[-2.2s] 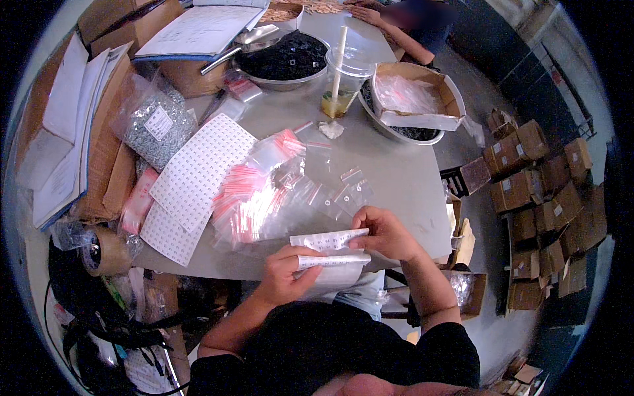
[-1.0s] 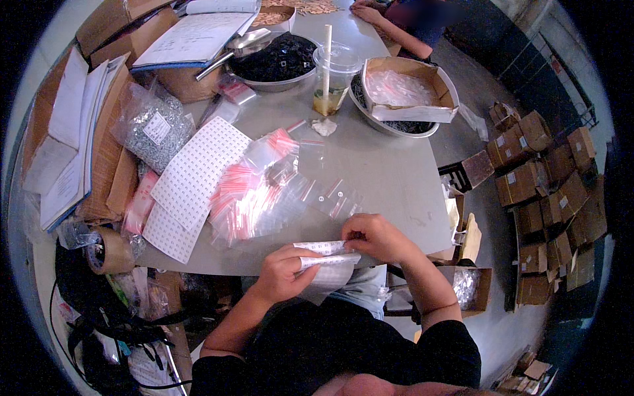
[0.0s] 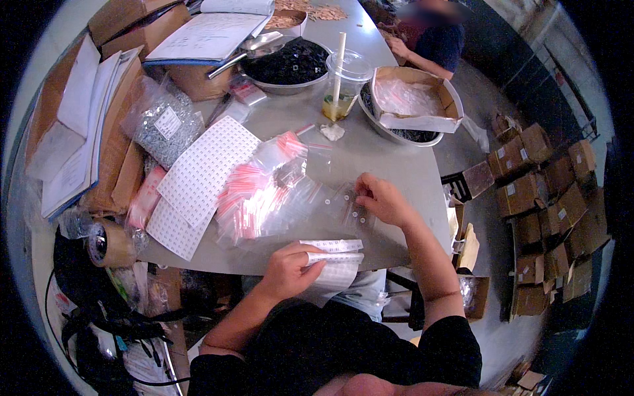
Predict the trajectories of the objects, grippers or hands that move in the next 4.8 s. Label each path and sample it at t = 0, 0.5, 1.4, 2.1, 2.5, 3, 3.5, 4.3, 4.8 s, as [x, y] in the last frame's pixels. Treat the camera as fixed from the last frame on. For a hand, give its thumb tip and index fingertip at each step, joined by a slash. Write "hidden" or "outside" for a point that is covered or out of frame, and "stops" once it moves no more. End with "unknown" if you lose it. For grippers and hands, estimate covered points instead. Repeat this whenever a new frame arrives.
folded white sticker sheet: [334, 259] [335, 259] [335, 258] [334, 249] [323, 251] [326, 251] [333, 251] stops
bunch of small clear zip bags: [346, 203] [333, 202] [339, 195] [415, 98] hidden hidden hidden hidden hidden
bunch of small clear zip bags: hidden hidden hidden hidden hidden hidden [305, 170] [322, 181] [333, 184]
left hand: [322, 262]/[317, 261] [323, 264]/[318, 260] [325, 264]/[315, 265] [324, 254]/[319, 247] [322, 257]/[320, 248] [322, 256]/[319, 249] [325, 255]/[319, 251] [329, 256]/[314, 260] [327, 260]/[321, 253]
right hand: [361, 202]/[360, 190] [333, 206]/[339, 201] [340, 208]/[341, 194] [423, 104]/[431, 91] [340, 256]/[337, 243] [347, 255]/[346, 250] [317, 176]/[318, 162] [329, 186]/[332, 181] [335, 233]/[334, 222]

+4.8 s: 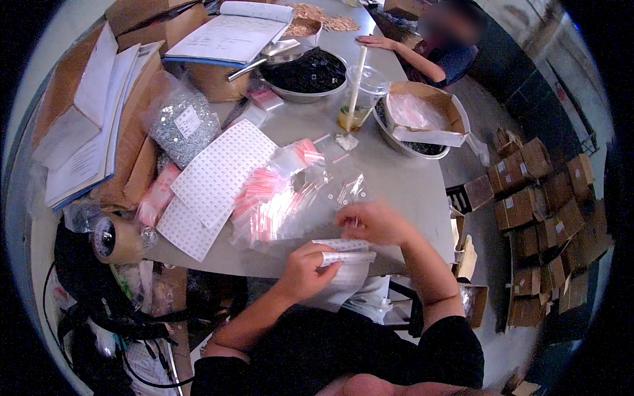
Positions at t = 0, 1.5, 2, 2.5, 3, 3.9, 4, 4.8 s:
bunch of small clear zip bags: [346, 192] [347, 193] [337, 190] [355, 198] [343, 196] [377, 228] [377, 229] hidden
left hand: [338, 264]/[333, 258] [337, 264]/[333, 258] [336, 263]/[332, 258] [338, 265]/[331, 262] [336, 264]/[333, 259] [342, 268]/[336, 263] [342, 268]/[336, 263] [345, 273]/[337, 270]
right hand: [346, 239]/[346, 228] [353, 194]/[352, 188] [334, 195]/[342, 184] [366, 212]/[368, 197] [344, 207]/[342, 191] [374, 239]/[377, 218] [375, 240]/[379, 222] [330, 201]/[322, 174]

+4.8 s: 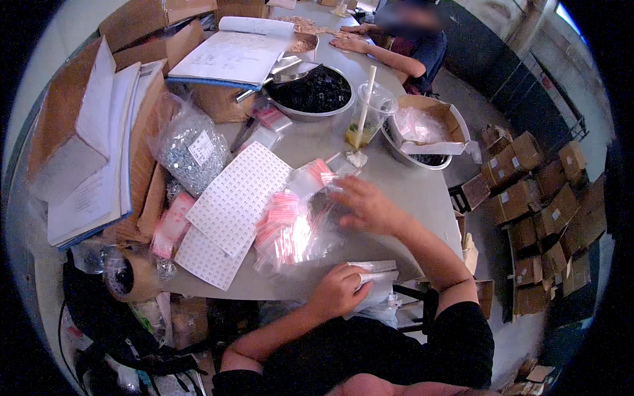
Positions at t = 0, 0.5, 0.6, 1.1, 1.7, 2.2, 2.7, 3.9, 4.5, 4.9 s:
folded white sticker sheet: [376, 276] [370, 275] [367, 273] [346, 270] [370, 272] [371, 270] [371, 271] [363, 281] [375, 275] [375, 274]
bunch of small clear zip bags: hidden hidden hidden hidden [356, 216] [337, 217] [337, 221] [366, 220] stops
left hand: [368, 285]/[360, 283] [360, 281]/[355, 275] [355, 279]/[354, 271] [349, 274]/[349, 265] [358, 277]/[351, 274] [362, 278]/[353, 276] [363, 278]/[353, 278] [363, 290]/[361, 284] [364, 288]/[357, 286] [365, 287]/[354, 288]
right hand: [347, 217]/[338, 191] [371, 255]/[365, 225] [375, 258]/[370, 234] [361, 275]/[360, 266] [364, 218]/[360, 208] [344, 219]/[344, 209] [340, 224]/[343, 218] [358, 270]/[357, 262] [382, 225]/[380, 214] [375, 224]/[375, 214]

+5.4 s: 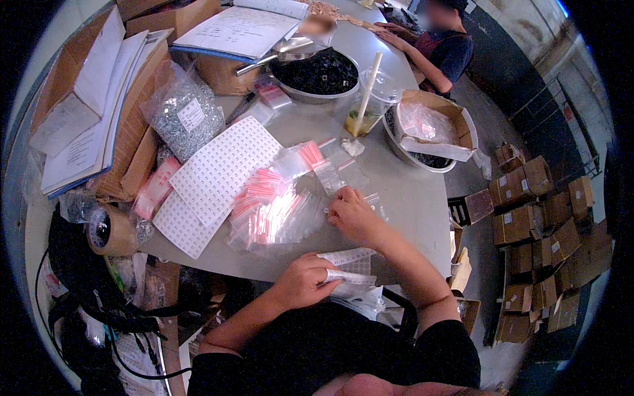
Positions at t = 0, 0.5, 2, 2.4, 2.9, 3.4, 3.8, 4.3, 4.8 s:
folded white sticker sheet: [351, 271] [352, 272] [331, 275] [344, 276] [346, 286] [352, 270] stops
small clear zip bag: hidden hidden [352, 174] [352, 174] [352, 174] [353, 174] [351, 171] [359, 178] [375, 164]
right hand: [332, 220]/[335, 213] [358, 223]/[367, 201] [331, 276]/[333, 266] [334, 260]/[336, 251] [326, 268]/[321, 255] [356, 179]/[360, 169] [353, 171]/[358, 168] [360, 182]/[367, 178] [379, 165]/[385, 160]

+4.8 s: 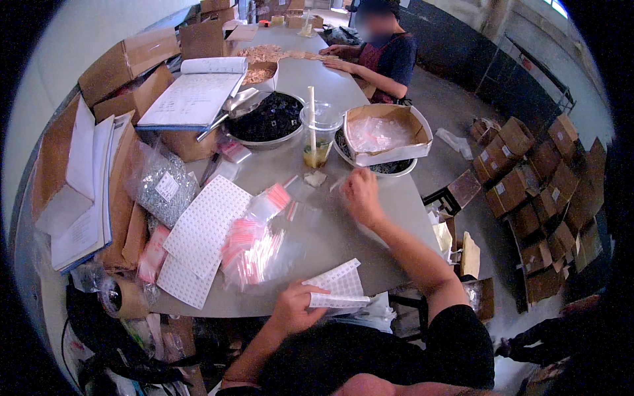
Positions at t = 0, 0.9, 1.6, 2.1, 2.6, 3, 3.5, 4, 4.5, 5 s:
folded white sticker sheet: [339, 289] [337, 290] [332, 302] [331, 297] [318, 282] [322, 291] stops
left hand: [325, 308]/[323, 300] [322, 309]/[323, 300] [317, 314]/[317, 306] [313, 306]/[314, 299] [313, 291]/[310, 286] [309, 291]/[311, 288] [304, 290]/[306, 286] [307, 290]/[307, 286] [300, 290]/[301, 289] [308, 290]/[306, 289]
right hand: [345, 186]/[349, 180] [306, 222]/[303, 210] [271, 288]/[246, 265] [322, 253]/[315, 225] [325, 297]/[327, 279] [326, 300]/[328, 286] [337, 292]/[336, 283] [335, 293]/[341, 284] [341, 287]/[347, 287] [345, 286]/[344, 279]

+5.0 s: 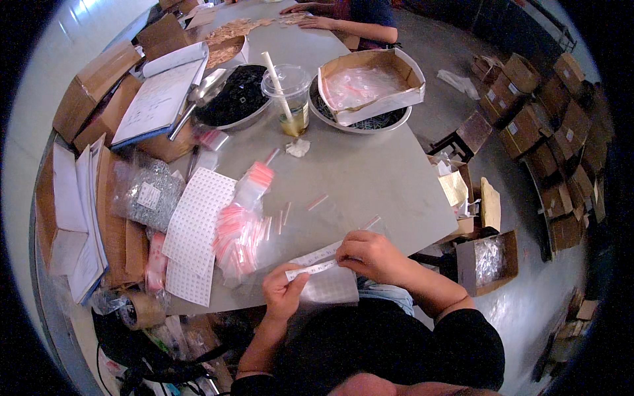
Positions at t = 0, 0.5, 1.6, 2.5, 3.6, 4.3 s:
small clear zip bag: [373, 226] [372, 232] [355, 196] hidden [348, 198] [348, 198]
small clear zip bag: [323, 213] [323, 213] [323, 213] [313, 208] [323, 200] [323, 200]
right hand: [343, 265]/[342, 258] [368, 244]/[370, 238] [355, 188]/[351, 175] [317, 225]/[316, 211] [340, 258]/[340, 241] [355, 254]/[351, 250]

